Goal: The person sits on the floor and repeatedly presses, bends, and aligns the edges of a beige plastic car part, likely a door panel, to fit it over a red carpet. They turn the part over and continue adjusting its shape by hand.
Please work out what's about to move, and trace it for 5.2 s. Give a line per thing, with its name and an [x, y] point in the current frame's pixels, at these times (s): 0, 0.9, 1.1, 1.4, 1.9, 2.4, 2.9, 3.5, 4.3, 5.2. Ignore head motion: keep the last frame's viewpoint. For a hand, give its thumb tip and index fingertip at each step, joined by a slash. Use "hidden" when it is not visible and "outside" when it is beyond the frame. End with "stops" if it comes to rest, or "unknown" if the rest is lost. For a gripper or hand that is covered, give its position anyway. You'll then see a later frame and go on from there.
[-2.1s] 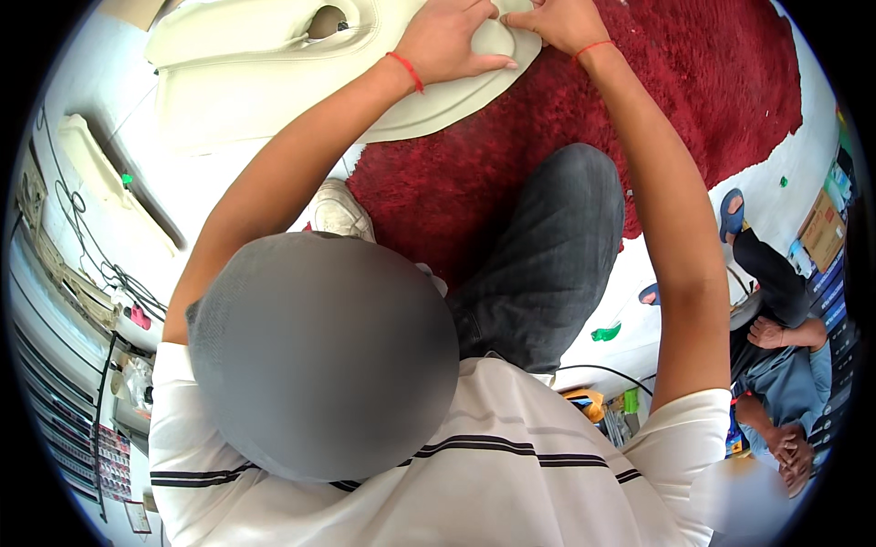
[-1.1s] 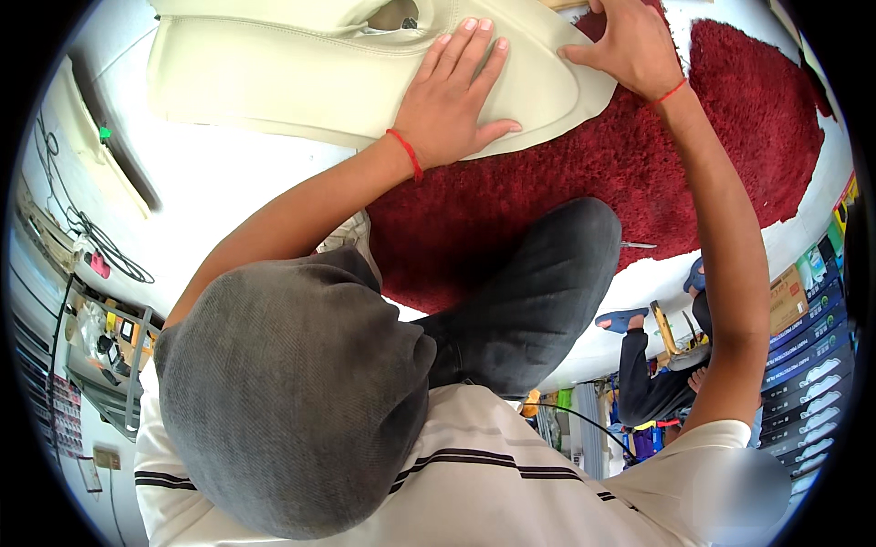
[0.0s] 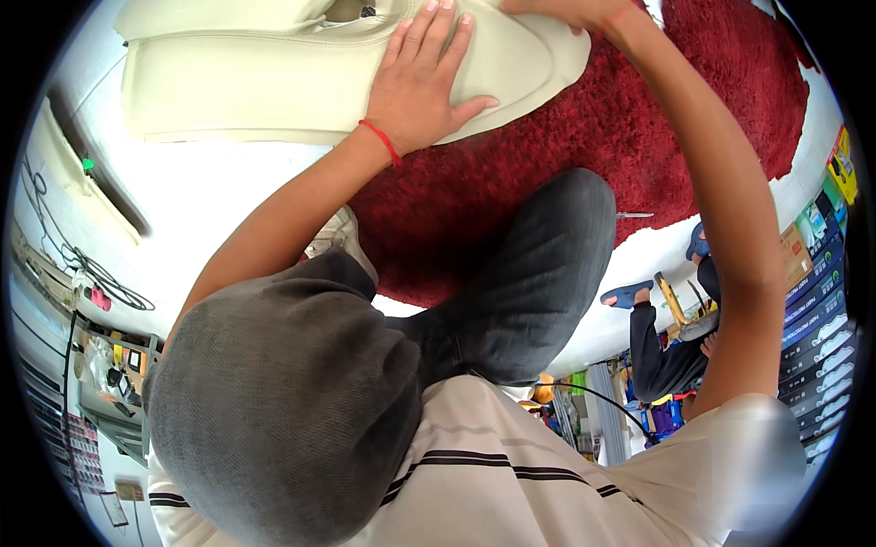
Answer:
beige upholstered car door panel: [349, 66] [343, 70] [343, 68] [366, 56] [363, 169] [387, 287] [385, 305] [377, 314] [339, 265] [341, 257]
left hand: [490, 90]/[471, 18] [488, 95]/[468, 15] [490, 96]/[482, 18] [507, 6]/outside [490, 154]/[498, 120] [510, 304]/[521, 262] [463, 283]/[473, 267] [398, 256]/[405, 227] [384, 235]/[383, 185] [371, 229]/[381, 190]
right hand: [511, 7]/[552, 14] [549, 80]/[575, 117] [505, 108]/[520, 135] [561, 76]/[580, 61] [547, 183]/[543, 168] [557, 341]/[571, 325] [544, 323]/[566, 320] [543, 348]/[559, 339] [429, 226]/[451, 216] [415, 221]/[439, 188]

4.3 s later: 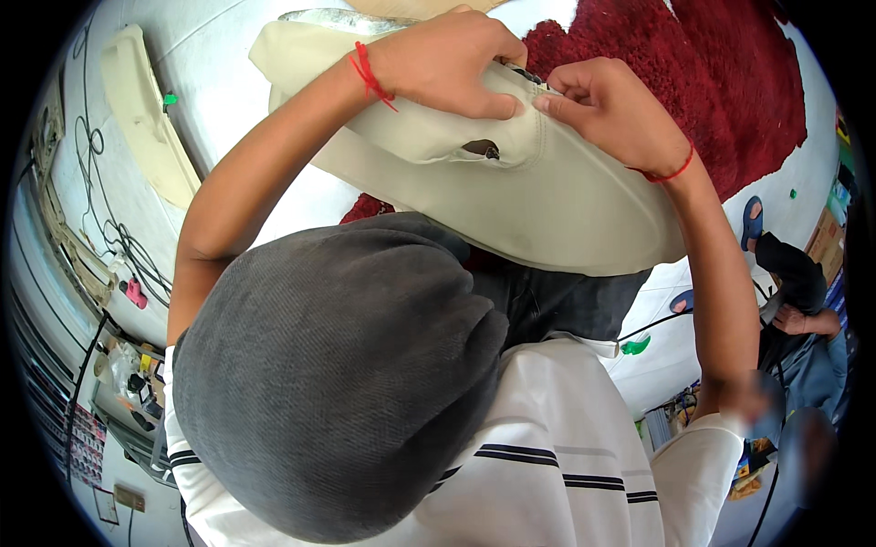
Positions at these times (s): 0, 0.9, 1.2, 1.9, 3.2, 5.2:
beige upholstered car door panel: [458, 157] [454, 168] [454, 171] [439, 131] outside outside
left hand: [518, 99]/[513, 66] [498, 111]/[499, 93] [514, 96]/[494, 92] [421, 25]/outside outside unknown
right hand: [549, 108]/[563, 111] [530, 123]/[547, 97] [531, 142]/[554, 104] [504, 46]/[517, 49] [669, 32]/outside [426, 511]/outside

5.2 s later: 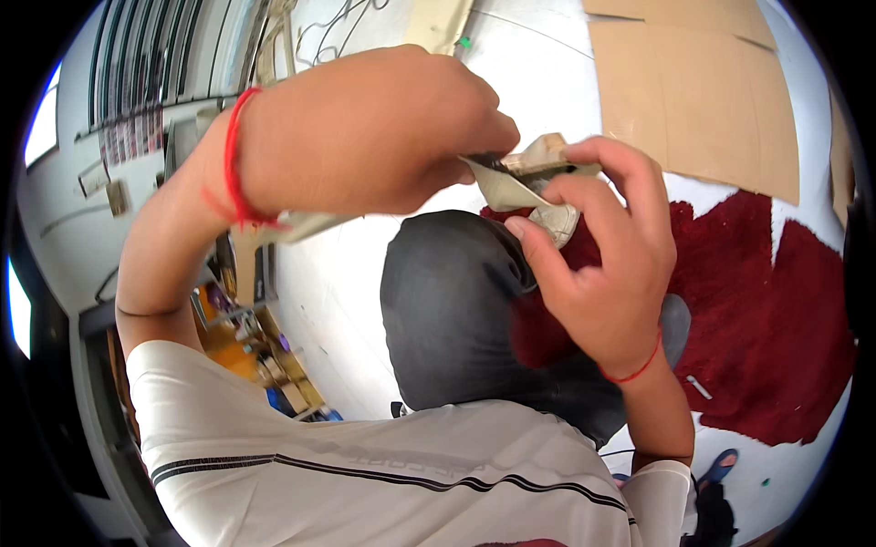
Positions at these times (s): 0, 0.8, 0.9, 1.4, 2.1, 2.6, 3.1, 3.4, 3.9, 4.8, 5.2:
beige upholstered car door panel: [500, 189] [456, 490] [459, 491] [536, 489] [529, 476] [536, 478] [561, 484] [582, 476] [551, 465] [554, 445] [550, 438]
left hand: [440, 164]/[471, 149] [506, 524]/[553, 508] [496, 502]/[529, 505] [500, 465]/[524, 477] [489, 457]/[495, 479] [490, 463]/[494, 478] [551, 476]/[564, 498] [588, 474]/[601, 493] [596, 481]/[608, 481] [642, 479]/[651, 469] [639, 479]/[650, 467]
right hand: [541, 218]/[563, 196] [603, 531]/outside [575, 528]/[575, 545] [538, 507]/[538, 523] [534, 490]/[521, 496] [542, 481]/[540, 496] [584, 480]/[596, 495] [626, 476]/[637, 487] [638, 481]/[643, 491] [658, 486]/[671, 495] [665, 481]/[675, 491]

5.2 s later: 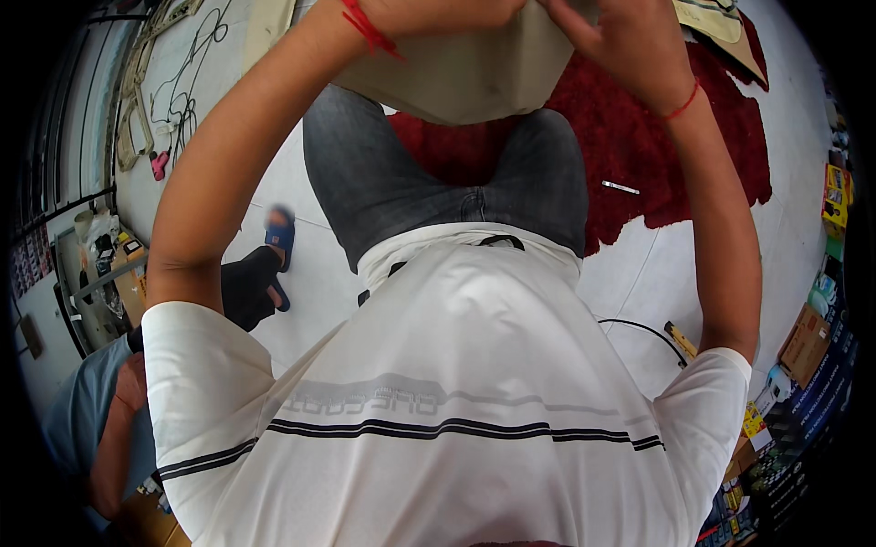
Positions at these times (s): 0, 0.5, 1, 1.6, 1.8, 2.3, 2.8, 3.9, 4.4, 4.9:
beige upholstered car door panel: [449, 66] [450, 68] [446, 59] [453, 63] [449, 53] [451, 43] [463, 46] [442, 57] stops
left hand: outside outside outside outside outside outside [523, 5]/outside outside [506, 3]/outside outside

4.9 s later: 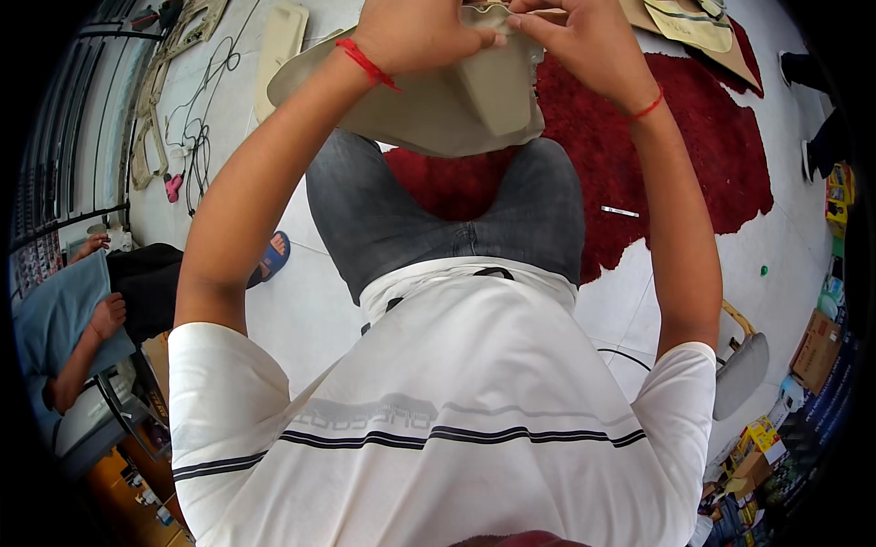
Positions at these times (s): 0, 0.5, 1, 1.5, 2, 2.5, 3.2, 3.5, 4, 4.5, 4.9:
beige upholstered car door panel: [424, 96] [425, 94] [425, 88] [430, 89] [428, 89] [413, 94] [414, 87] [420, 78] [444, 68] [437, 75] [433, 80]
left hand: [498, 35]/[473, 14] [499, 19]/[486, 8] [495, 17]/[461, 13] [492, 21]/[460, 16] [488, 17]/[447, 13] [462, 21]/[441, 24] [463, 23]/[475, 12] [463, 16]/[475, 9] outside [463, 21]/[457, 14] [412, 81]/[434, 59]
right hand: [518, 18]/[521, 18] [518, 14]/[528, 10] [520, 19]/[516, 7] [515, 24]/[515, 10] [520, 17]/[523, 11] [495, 23]/[509, 14] [489, 11]/outside [498, 10]/outside [523, 12]/outside [492, 11]/outside [477, 10]/outside

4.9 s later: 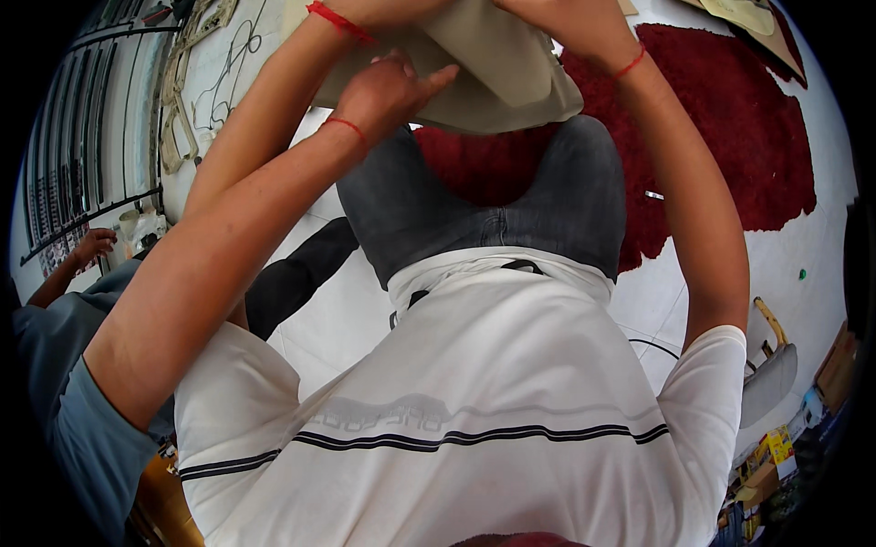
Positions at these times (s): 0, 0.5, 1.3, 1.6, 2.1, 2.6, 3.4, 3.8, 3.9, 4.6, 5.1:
beige upholstered car door panel: [454, 57] [458, 68] [440, 43] [443, 40] [449, 39] [476, 57] [459, 40] [456, 43] [461, 41] [551, 15] [533, 17]
left hand: [433, 58]/[456, 33] [397, 61]/[454, 52] [460, 65]/[459, 50] [449, 67]/[484, 55] [468, 74]/[498, 58] outside outside outside outside [463, 40]/outside [487, 30]/[488, 23]
right hand: outside outside outside outside outside outside outside outside outside outside [599, 86]/[605, 33]

